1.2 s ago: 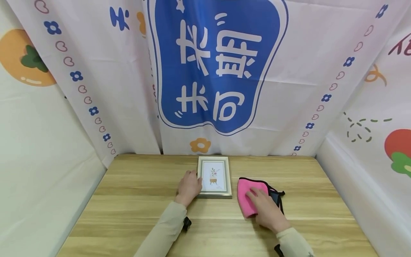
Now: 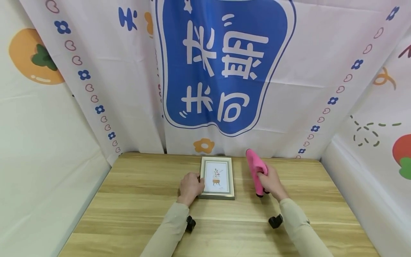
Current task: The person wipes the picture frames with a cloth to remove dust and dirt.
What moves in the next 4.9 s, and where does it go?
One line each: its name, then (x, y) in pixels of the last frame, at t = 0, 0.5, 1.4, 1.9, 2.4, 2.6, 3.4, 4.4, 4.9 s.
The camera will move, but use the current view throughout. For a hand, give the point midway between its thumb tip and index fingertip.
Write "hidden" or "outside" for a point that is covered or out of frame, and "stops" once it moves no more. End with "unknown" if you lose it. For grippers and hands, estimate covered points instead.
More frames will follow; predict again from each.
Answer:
pink cleaning cloth with black trim: (257, 170) (242, 165) (236, 168) (237, 171) (238, 175) (238, 177) (240, 183) (240, 192) (242, 200)
right hand: (251, 167) (235, 163) (228, 166) (229, 169) (231, 171) (231, 173) (232, 181) (231, 192) (234, 199)

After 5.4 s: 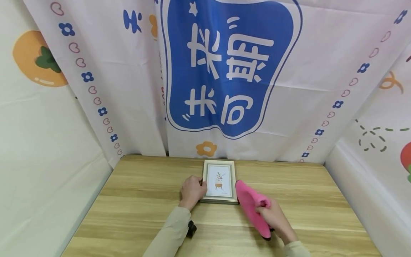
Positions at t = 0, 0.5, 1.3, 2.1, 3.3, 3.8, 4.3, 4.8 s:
pink cleaning cloth with black trim: (253, 206) (256, 182) (250, 168) (242, 164) (241, 178) (242, 184) (243, 191) (244, 196)
right hand: (250, 208) (260, 182) (247, 166) (236, 165) (235, 181) (236, 187) (240, 195) (243, 200)

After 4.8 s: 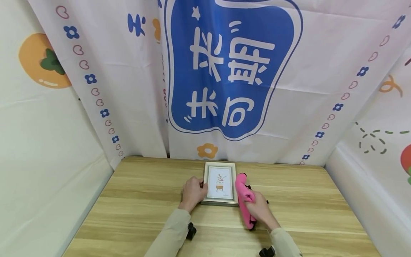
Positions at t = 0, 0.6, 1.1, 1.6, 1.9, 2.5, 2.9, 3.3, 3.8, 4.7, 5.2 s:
pink cleaning cloth with black trim: (245, 198) (247, 206) (248, 211) (253, 192) (251, 176) (239, 170) (239, 171) (239, 174) (239, 176) (240, 184) (240, 190)
right hand: (244, 202) (243, 210) (238, 210) (252, 193) (247, 177) (230, 172) (229, 173) (229, 177) (230, 178) (231, 187) (232, 195)

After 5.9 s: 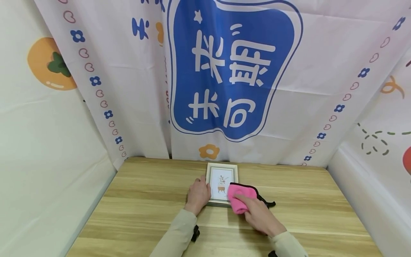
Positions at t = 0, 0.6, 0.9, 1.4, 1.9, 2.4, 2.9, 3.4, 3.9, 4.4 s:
pink cleaning cloth with black trim: (243, 198) (253, 205) (257, 186) (252, 173) (242, 168) (240, 171) (241, 174) (241, 179) (242, 185) (243, 191)
right hand: (234, 201) (244, 199) (251, 181) (246, 167) (232, 168) (227, 172) (229, 176) (230, 181) (232, 188) (233, 196)

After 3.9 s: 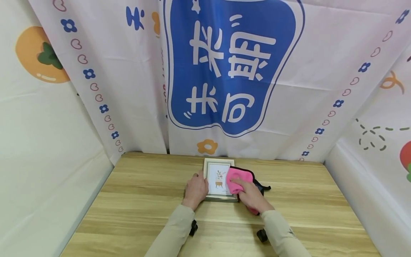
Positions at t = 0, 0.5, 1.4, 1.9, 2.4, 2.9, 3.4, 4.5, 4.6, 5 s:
pink cleaning cloth with black trim: (240, 181) (241, 187) (245, 194) (248, 168) (235, 160) (224, 158) (211, 159) (201, 157) (202, 155) (217, 151)
right hand: (229, 184) (231, 192) (237, 197) (243, 168) (229, 162) (218, 161) (203, 161) (194, 160) (196, 157) (212, 148)

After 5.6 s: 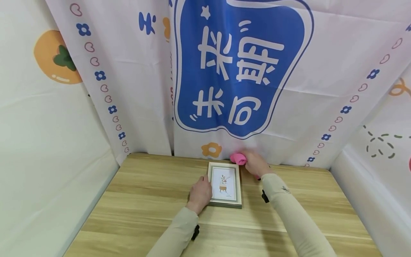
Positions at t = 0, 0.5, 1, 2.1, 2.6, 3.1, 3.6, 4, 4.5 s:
pink cleaning cloth with black trim: (241, 159) (242, 164) (231, 163) (218, 162) (214, 162) (213, 162) (213, 163) (231, 158) (240, 161)
right hand: (236, 157) (238, 167) (224, 165) (211, 165) (207, 165) (206, 165) (206, 161) (226, 155) (236, 158)

